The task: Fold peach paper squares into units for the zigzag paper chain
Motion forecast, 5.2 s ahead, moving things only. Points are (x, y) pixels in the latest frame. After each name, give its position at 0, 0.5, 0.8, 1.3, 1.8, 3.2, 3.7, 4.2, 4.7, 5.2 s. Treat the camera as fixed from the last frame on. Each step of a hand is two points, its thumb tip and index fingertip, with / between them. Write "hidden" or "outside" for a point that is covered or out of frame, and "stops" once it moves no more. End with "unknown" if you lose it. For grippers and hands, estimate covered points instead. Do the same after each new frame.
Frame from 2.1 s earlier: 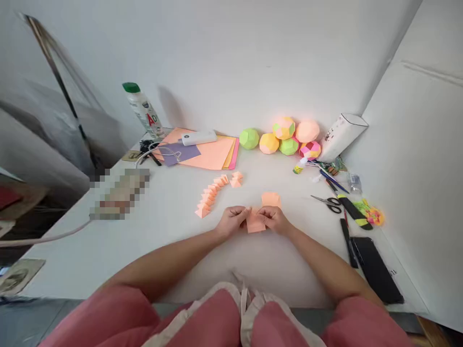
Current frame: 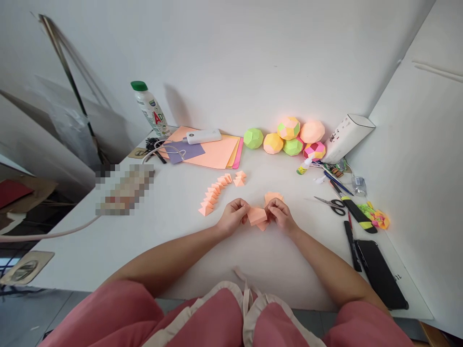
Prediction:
left hand: (250, 207)/(246, 211) (249, 203)/(247, 210) (254, 206)/(251, 202) (253, 209)/(250, 203) (254, 215)/(261, 212) (260, 216)/(261, 221) (260, 217)/(266, 216) (258, 214)/(265, 213) (258, 214)/(266, 211) (258, 215)/(263, 219)
right hand: (270, 207)/(271, 211) (264, 210)/(268, 214) (264, 211)/(264, 212) (263, 213)/(261, 209) (260, 214)/(263, 211) (262, 213)/(264, 216) (262, 212)/(264, 210) (263, 211)/(263, 212) stops

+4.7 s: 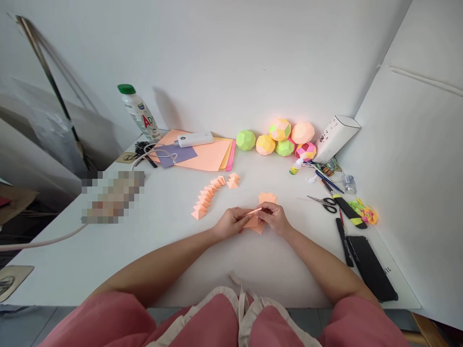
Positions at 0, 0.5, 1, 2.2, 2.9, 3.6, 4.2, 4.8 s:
left hand: (252, 215)/(260, 211) (252, 216)/(257, 220) (252, 216)/(257, 222) (251, 213)/(249, 219) (251, 212)/(251, 215) (251, 213)/(249, 219) stops

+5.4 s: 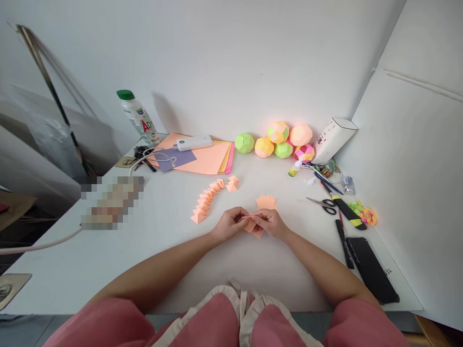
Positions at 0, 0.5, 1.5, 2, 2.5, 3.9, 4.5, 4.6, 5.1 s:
left hand: (250, 218)/(247, 221) (247, 219)/(246, 222) (249, 223)/(248, 225) (247, 218)/(245, 219) (244, 209)/(242, 213) (248, 213)/(247, 205) (251, 217)/(248, 218) (251, 218)/(251, 211) (251, 214)/(245, 216)
right hand: (254, 218)/(249, 220) (254, 219)/(252, 223) (256, 222)/(257, 224) (259, 212)/(259, 212) (261, 209)/(262, 213) (254, 218)/(257, 221) (256, 215)/(260, 219) stops

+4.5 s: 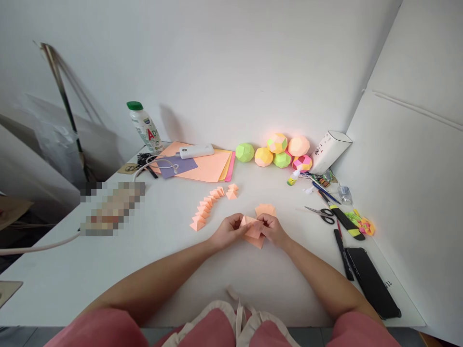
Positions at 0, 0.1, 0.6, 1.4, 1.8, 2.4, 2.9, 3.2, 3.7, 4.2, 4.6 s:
left hand: (249, 225)/(247, 226) (250, 227)/(249, 219) (250, 222)/(244, 224) (249, 227)/(253, 222) (249, 226)/(252, 215) (249, 227)/(253, 216) (250, 225)/(253, 223) (250, 224)/(252, 230) (251, 225)/(254, 229) (251, 226)/(258, 225) (251, 227)/(259, 225)

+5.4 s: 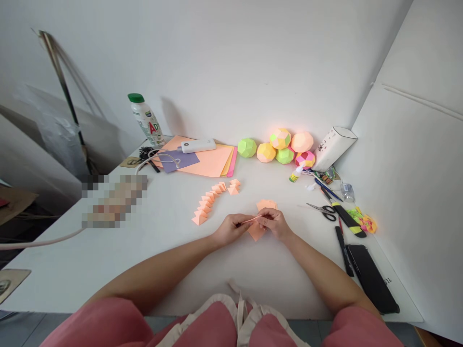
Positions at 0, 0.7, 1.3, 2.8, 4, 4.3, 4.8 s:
left hand: (254, 222)/(261, 222) (254, 221)/(257, 228) (253, 221)/(257, 227) (251, 218)/(251, 224) (250, 220)/(250, 222) (249, 224)/(248, 225) (248, 222)/(245, 224)

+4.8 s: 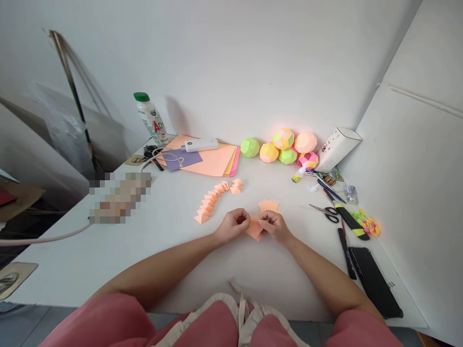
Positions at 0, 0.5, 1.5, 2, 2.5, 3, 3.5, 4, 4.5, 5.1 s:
left hand: (250, 222)/(247, 224) (253, 224)/(251, 226) (250, 222)/(246, 224) (252, 224)/(248, 225) (249, 225)/(247, 226) (249, 215)/(247, 220) (252, 217)/(248, 224) (256, 225)/(252, 226) (256, 229)/(252, 228) (254, 222)/(249, 217)
right hand: (259, 221)/(261, 224) (257, 224)/(255, 225) (263, 221)/(265, 223) (258, 222)/(259, 226) (261, 221)/(264, 225) (259, 219)/(260, 221) (258, 219)/(257, 217) (258, 220)/(258, 214) (257, 222)/(257, 213) (255, 223)/(255, 223)

